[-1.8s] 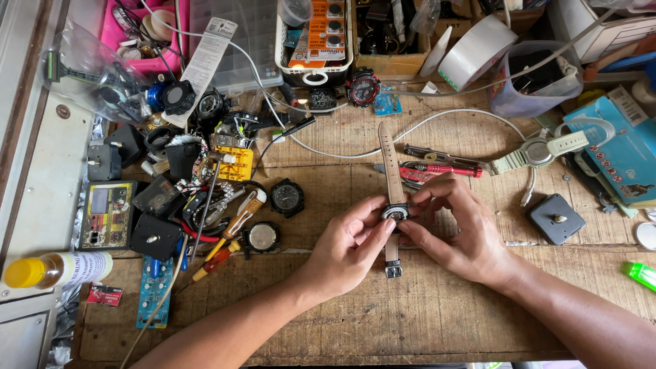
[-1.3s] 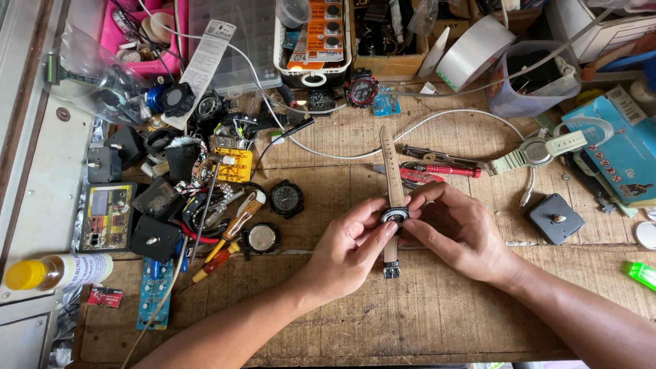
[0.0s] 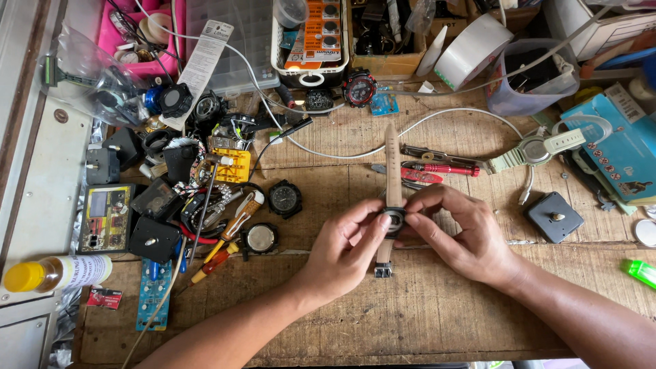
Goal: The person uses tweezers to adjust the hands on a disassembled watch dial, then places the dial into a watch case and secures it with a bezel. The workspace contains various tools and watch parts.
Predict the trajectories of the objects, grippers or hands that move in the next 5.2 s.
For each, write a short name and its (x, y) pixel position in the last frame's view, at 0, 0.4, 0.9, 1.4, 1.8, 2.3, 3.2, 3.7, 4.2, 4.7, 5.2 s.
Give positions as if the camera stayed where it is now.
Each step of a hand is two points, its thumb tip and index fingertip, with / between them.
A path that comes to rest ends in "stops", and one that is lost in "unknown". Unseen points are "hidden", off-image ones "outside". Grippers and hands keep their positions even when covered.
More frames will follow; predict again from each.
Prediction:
wristwatch with tan strap: (393, 220) (352, 189) (350, 191) (348, 192) (350, 193) (361, 198) (388, 209) (387, 207) (387, 206) (387, 206) (392, 213)
round metal watch case back: hidden hidden hidden hidden hidden (424, 197) (391, 210) (389, 207) (384, 207) (383, 206) (394, 214)
red-handled knife: (412, 175) (412, 175) (407, 172) (401, 192) (406, 195) (406, 183) stops
metal tweezers: (413, 186) (413, 186) (416, 193) (435, 214) (443, 213) (436, 213) stops
left hand: (389, 226)/(402, 223) (349, 190)/(365, 171) (348, 191)/(363, 177) (345, 191)/(362, 175) (347, 191)/(364, 176) (360, 201)/(372, 176) (383, 218)/(389, 193) (382, 220)/(388, 191) (380, 224)/(392, 194) (380, 220)/(394, 190) (392, 225)/(408, 194)
right hand: (413, 220)/(411, 210) (460, 171)/(452, 162) (426, 193)/(417, 181) (424, 213)/(425, 198) (419, 203)/(429, 194) (416, 211)/(421, 184) (403, 230)/(393, 221) (404, 229)/(390, 224) (400, 230)/(385, 226) (407, 230)/(387, 222) (402, 228)/(399, 206)

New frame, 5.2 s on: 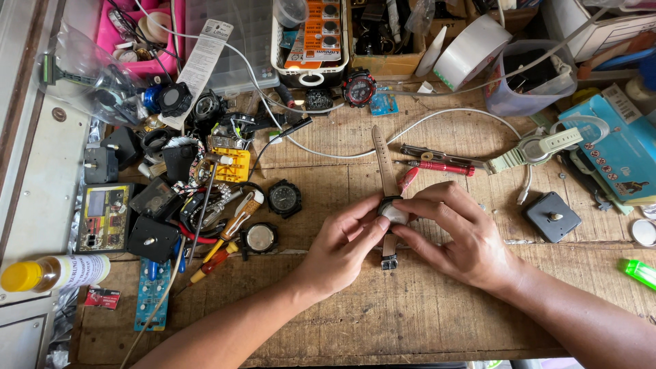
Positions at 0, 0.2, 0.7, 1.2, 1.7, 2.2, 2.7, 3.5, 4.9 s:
wristwatch with tan strap: (392, 211) (392, 211) (393, 212) (392, 213) (395, 215) (396, 218) (398, 220) stops
round metal watch case back: (394, 212) (394, 213) (394, 213) (392, 212) (395, 217) (396, 220) (397, 222) (400, 225) (396, 227)
left hand: (391, 224)/(407, 192) (389, 223)/(403, 190) (391, 228)/(403, 191) (391, 228)/(402, 194) (389, 228)/(408, 204) (392, 226)/(408, 203) (399, 236)/(410, 211) (405, 243)/(419, 209) (399, 230)/(413, 220)
right hand: (402, 226)/(399, 205) (398, 232)/(397, 205) (400, 227)/(400, 204) (406, 223)/(402, 205) (414, 217)/(409, 201) (412, 222)/(406, 209) (414, 221)/(411, 213) (413, 223)/(416, 216) (406, 236)/(411, 220)

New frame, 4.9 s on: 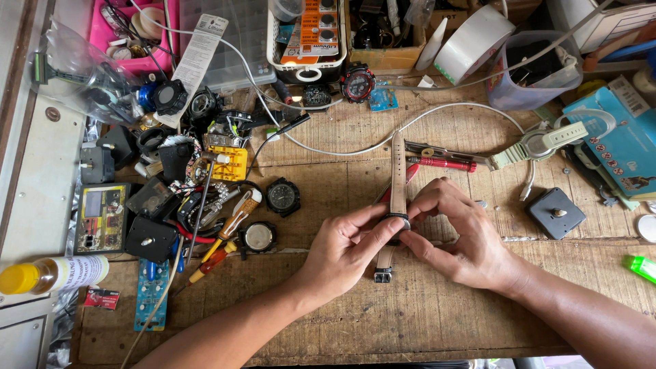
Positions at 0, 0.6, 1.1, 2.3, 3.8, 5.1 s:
wristwatch with tan strap: (396, 223) (399, 223) (399, 222) (405, 227) (402, 224) (382, 226)
round metal watch case back: (395, 227) (399, 226) (398, 224) (405, 230) (401, 227) (381, 228)
left hand: (398, 229)/(412, 219) (398, 233)/(414, 214) (399, 238)/(414, 229) (403, 248)/(416, 212) (402, 244)/(420, 227) (388, 229)/(397, 232)

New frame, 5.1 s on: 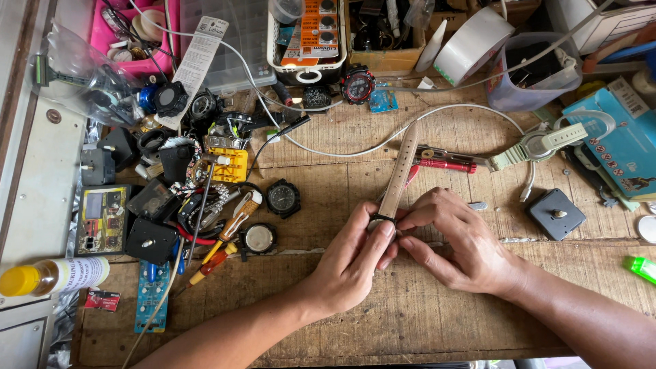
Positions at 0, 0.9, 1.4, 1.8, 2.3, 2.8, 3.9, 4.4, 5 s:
wristwatch with tan strap: (382, 227) (387, 229) (397, 228) (397, 227) (395, 224) (400, 226) (392, 219) stops
round metal watch case back: (381, 229) (387, 230) (398, 231) (398, 230) (396, 226) (401, 229) (391, 221) stops
left hand: (388, 230)/(397, 233) (395, 241)/(404, 226) (412, 268)/(396, 186) (411, 269)/(392, 193) (388, 232)/(393, 190) (398, 240)/(404, 193) (398, 237)/(397, 180) (391, 230)/(401, 183) (389, 229)/(403, 184)
right hand: (406, 243)/(402, 230) (406, 254)/(411, 225) (394, 247)/(416, 218) (393, 246)/(415, 223) (397, 240)/(414, 220) (401, 249)/(416, 223) (407, 230)/(407, 216) (407, 233)/(408, 216) (410, 227)/(407, 216)

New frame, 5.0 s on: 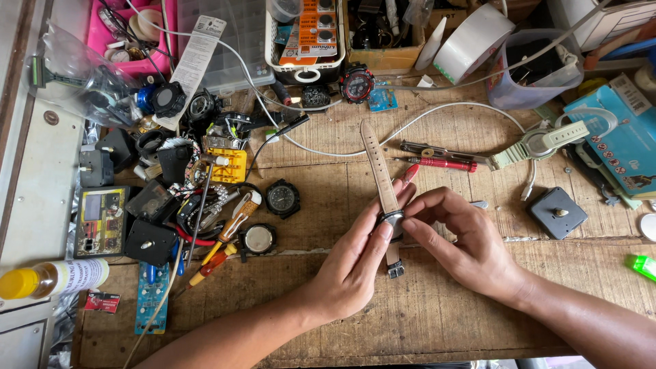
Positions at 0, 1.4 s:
left hand: (388, 229)/(402, 183) (397, 234)/(393, 230)

